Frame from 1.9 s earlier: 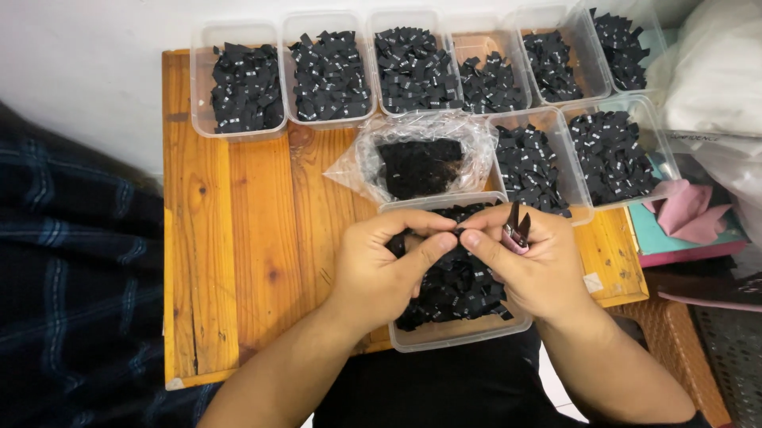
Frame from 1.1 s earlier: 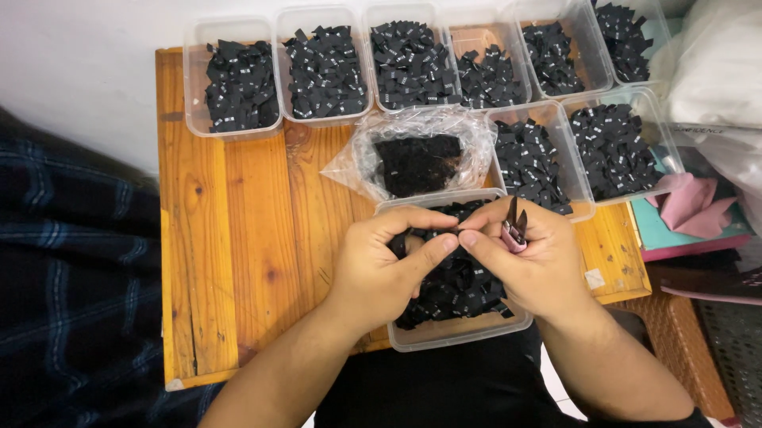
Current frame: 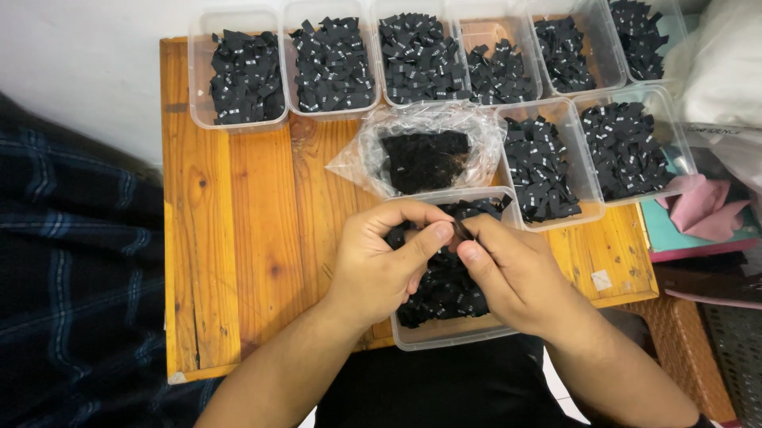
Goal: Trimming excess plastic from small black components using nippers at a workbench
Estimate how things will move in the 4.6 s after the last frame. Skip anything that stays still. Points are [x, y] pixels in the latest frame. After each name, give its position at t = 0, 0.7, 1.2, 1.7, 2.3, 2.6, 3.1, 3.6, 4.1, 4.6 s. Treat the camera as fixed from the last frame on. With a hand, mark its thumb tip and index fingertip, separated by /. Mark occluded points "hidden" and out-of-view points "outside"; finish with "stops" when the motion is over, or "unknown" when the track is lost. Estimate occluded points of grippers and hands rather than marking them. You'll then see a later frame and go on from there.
pink-handled nippers: [466, 235] [462, 232] [510, 223] [512, 212] [596, 95] [614, 65] [532, 141] [456, 250] [505, 203] [502, 206]
small black piece: [455, 226] [454, 226] [463, 223] [459, 216] [555, 92] hidden hidden hidden hidden hidden
left hand: [444, 225]/[448, 216] [440, 225]/[445, 221] [444, 225]/[456, 209] [435, 222]/[444, 202] [388, 206]/[420, 182] [390, 201]/[430, 181] [377, 192]/[429, 170] [383, 199]/[429, 171] [405, 207]/[434, 196] [436, 216]/[438, 204]
right hand: [468, 237]/[451, 244] [466, 234]/[452, 245] [482, 225]/[473, 214] [476, 215]/[473, 210] [563, 89]/[563, 93] [593, 71]/[591, 77] [490, 139]/[475, 132] [422, 251]/[416, 227] [459, 218]/[461, 214] [463, 214]/[459, 209]

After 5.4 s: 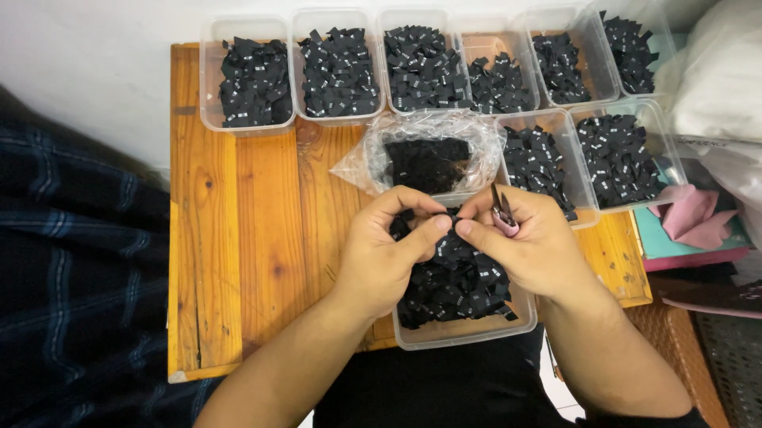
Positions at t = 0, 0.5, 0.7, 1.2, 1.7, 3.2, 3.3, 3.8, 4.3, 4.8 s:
pink-handled nippers: [504, 216] [500, 219] [505, 218] [504, 222] [515, 220] [509, 214] [511, 214] [464, 204] [449, 207] [447, 206]
small black piece: [452, 215] [451, 215] [451, 213] [452, 218] [458, 224] [456, 216] [455, 216] [430, 198] stops
left hand: [447, 221]/[442, 210] [438, 216]/[435, 212] [435, 214]/[433, 209] [447, 219]/[433, 197] [450, 226]/[434, 200] [454, 226]/[453, 218] [451, 224]/[451, 217] [427, 200]/[430, 194] stops
right hand: [460, 225]/[462, 215] [460, 225]/[460, 215] [465, 224]/[463, 214] [459, 228]/[461, 218] [468, 225]/[469, 215] [462, 218]/[466, 209] [463, 216]/[467, 208] [477, 205]/[443, 216] [454, 205]/[439, 219] [450, 208]/[436, 216]

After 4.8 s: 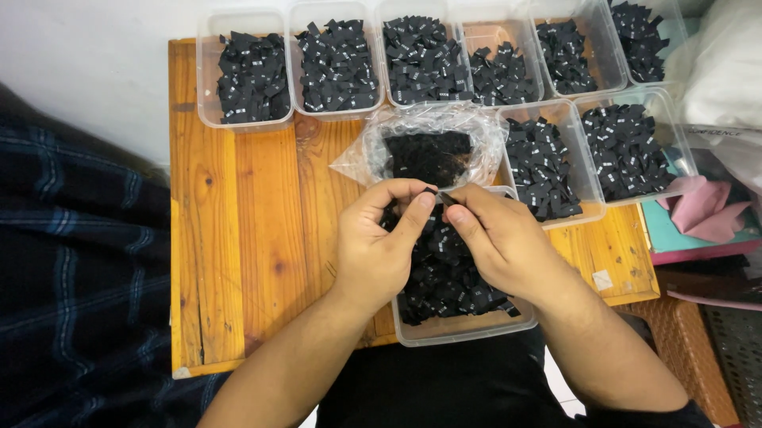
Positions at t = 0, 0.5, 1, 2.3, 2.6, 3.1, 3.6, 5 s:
pink-handled nippers: [449, 201] [446, 199] [445, 199] [479, 183] [504, 194] [506, 129] [470, 63] [475, 215]
handful of small black pieces: [391, 216] [390, 217] [390, 216] [393, 220] [399, 225] [389, 210] [390, 210] [421, 240]
small black piece: [431, 191] [431, 192] [430, 192] [435, 191] [455, 207] [464, 148] [444, 69] hidden
left hand: [429, 194]/[432, 189] [428, 194]/[432, 188] [427, 193]/[430, 187] [433, 197]/[429, 199] [445, 208]/[446, 205] [396, 194]/[418, 167] [391, 205]/[421, 161] [428, 214]/[441, 164]
right hand: [452, 202]/[438, 211] [451, 202]/[439, 212] [452, 201]/[440, 213] [468, 190]/[450, 193] [463, 204]/[463, 199] [461, 134]/[468, 138] [454, 71]/[446, 68] [438, 218]/[436, 213]

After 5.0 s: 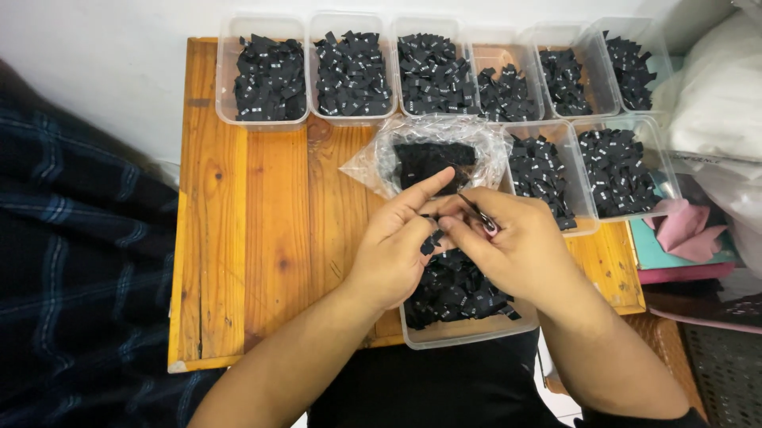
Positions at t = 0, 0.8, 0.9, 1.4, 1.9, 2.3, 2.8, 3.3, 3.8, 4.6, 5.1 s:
pink-handled nippers: [483, 220] [506, 235] [502, 243] [538, 216] [533, 217] [540, 216] [526, 221] [491, 227] [493, 240] stops
handful of small black pieces: [429, 243] [425, 245] [423, 244] [415, 236] [429, 244] [432, 244] [417, 238] [405, 233] stops
small black piece: [435, 219] [457, 208] [458, 212] [469, 206] [478, 220] [480, 221] [470, 222] [462, 221] [461, 225] stops
left hand: [437, 218]/[451, 171] [445, 202]/[457, 223] [448, 207]/[457, 224] [460, 218]/[460, 221] [469, 223]/[471, 225] [471, 224]/[475, 226] [469, 225]/[463, 221] [463, 225]/[460, 215] [458, 229]/[460, 230] stops
right hand: [448, 221]/[446, 216] [469, 213]/[466, 207] [471, 214]/[465, 211] [497, 217]/[490, 204] [486, 221]/[488, 209] [492, 216]/[494, 208] [480, 224]/[481, 214] [491, 227]/[469, 215] [474, 242]/[466, 229] [471, 243]/[461, 233] [469, 241]/[462, 237]

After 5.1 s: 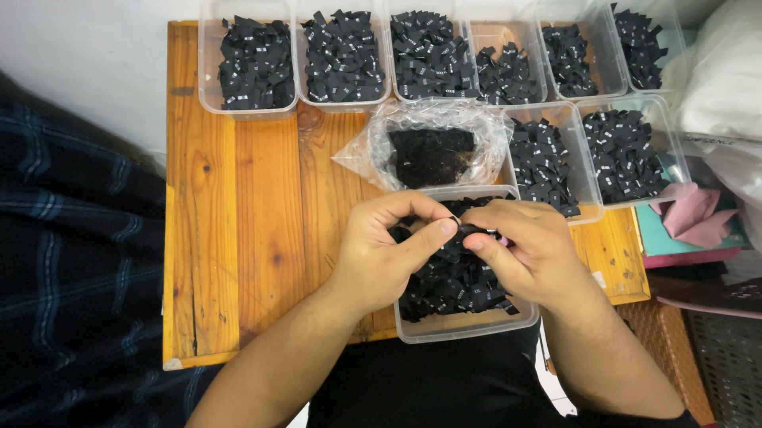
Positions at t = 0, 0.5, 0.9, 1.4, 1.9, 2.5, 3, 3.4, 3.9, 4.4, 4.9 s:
pink-handled nippers: [487, 234] [491, 230] [491, 230] [491, 229] [494, 219] [492, 219] [487, 223] [485, 227] [486, 222] [487, 230] [485, 228]
left hand: [451, 218]/[453, 218] [456, 224]/[456, 227] [455, 225]/[455, 230] [461, 231]/[461, 233] [455, 222]/[458, 222] [456, 218]/[458, 208] [453, 214]/[455, 211] [452, 215]/[454, 214] [452, 214]/[454, 207] [455, 217]/[457, 210] [456, 218]/[459, 210]
right hand: [466, 234]/[458, 229] [473, 227]/[463, 225] [468, 232]/[460, 223] [466, 231]/[459, 222] [473, 222]/[468, 209] [469, 219]/[466, 208] [472, 222]/[465, 209] [472, 224]/[463, 217] [485, 219]/[466, 216] [479, 227]/[463, 218] [478, 225]/[460, 218]

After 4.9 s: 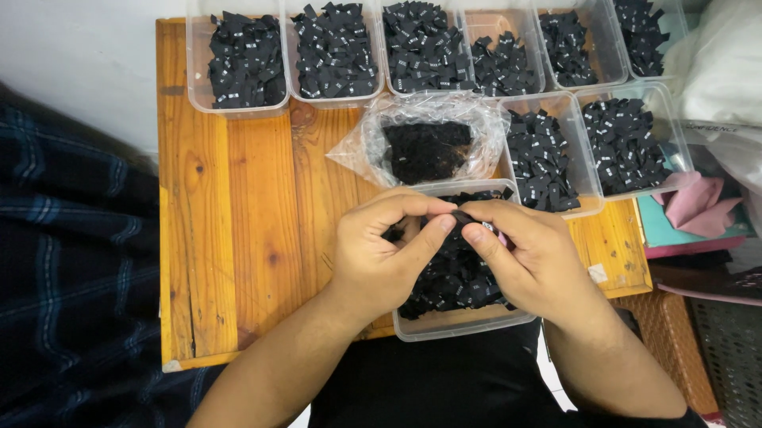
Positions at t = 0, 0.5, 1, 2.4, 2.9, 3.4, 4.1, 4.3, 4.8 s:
pink-handled nippers: [480, 225] [474, 219] [514, 216] [566, 180] [465, 237] [474, 228] [497, 138] [509, 143] [504, 148]
handful of small black pieces: [393, 233] [392, 235] [396, 235] [387, 214] [401, 230] [411, 242] [413, 197] [424, 191] [413, 177]
small black piece: hidden hidden hidden hidden hidden [424, 221] [452, 164] [459, 154] [460, 161]
left hand: [450, 215]/[452, 207] [450, 216]/[452, 208] [450, 216]/[455, 203] [379, 196]/[419, 161] [398, 216]/[439, 169] [409, 207]/[452, 184] [420, 160]/[441, 151] [441, 160]/[450, 144] [461, 176]/[448, 159]
right hand: [473, 222]/[454, 215] [478, 220]/[456, 217] [472, 219]/[470, 203] [542, 176]/[537, 167] [428, 241]/[416, 216] [438, 234]/[440, 220] [456, 146]/[458, 151] [462, 153]/[464, 142] [463, 161]/[464, 149]

